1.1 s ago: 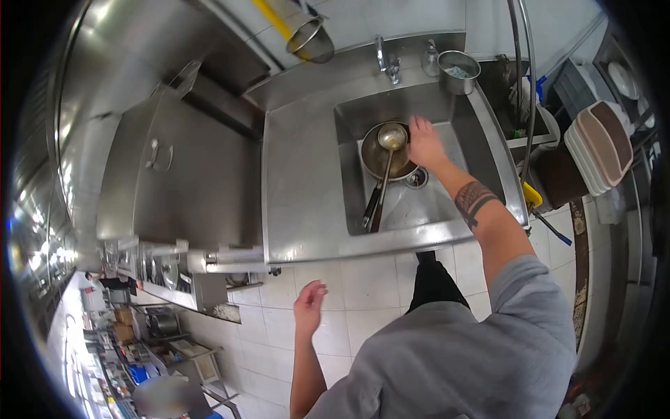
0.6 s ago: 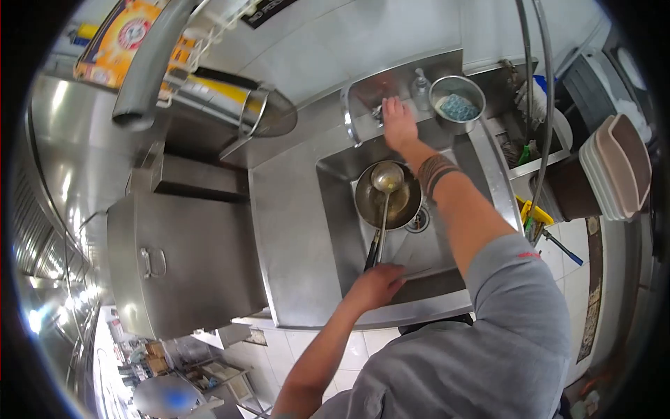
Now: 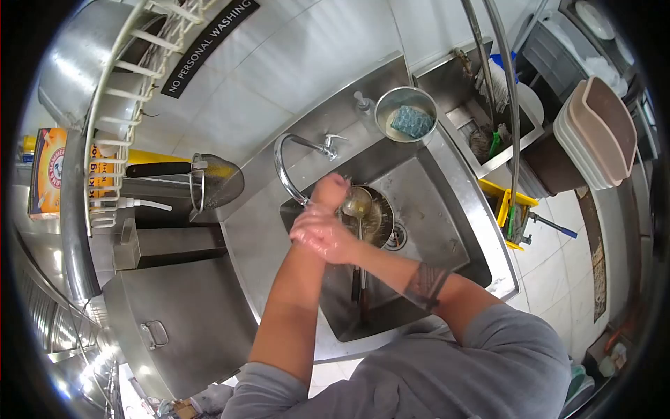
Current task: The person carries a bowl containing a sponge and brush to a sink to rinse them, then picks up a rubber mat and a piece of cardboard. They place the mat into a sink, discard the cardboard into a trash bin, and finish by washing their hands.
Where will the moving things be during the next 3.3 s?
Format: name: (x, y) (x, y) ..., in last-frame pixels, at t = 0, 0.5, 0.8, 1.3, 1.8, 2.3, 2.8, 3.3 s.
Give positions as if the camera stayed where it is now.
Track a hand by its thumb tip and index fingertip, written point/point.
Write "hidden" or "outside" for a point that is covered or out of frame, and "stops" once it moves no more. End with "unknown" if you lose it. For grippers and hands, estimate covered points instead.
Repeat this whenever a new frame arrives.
chrome faucet lever: (334, 139) (334, 139) (334, 139) (333, 138) (294, 178) (294, 178) hidden hidden
left hand: (347, 184)/(345, 183) (318, 191)/(330, 190) (320, 174)/(322, 171) (308, 205)/(311, 199) (347, 313)/(335, 298) (390, 408)/(389, 406) outside outside
right hand: (299, 234)/(303, 233) (314, 183)/(310, 185) (321, 199)/(323, 200) (336, 147)/(341, 138) (414, 256)/(412, 251) (345, 352)/(344, 346) (371, 376)/(372, 373) (329, 385)/(331, 383)

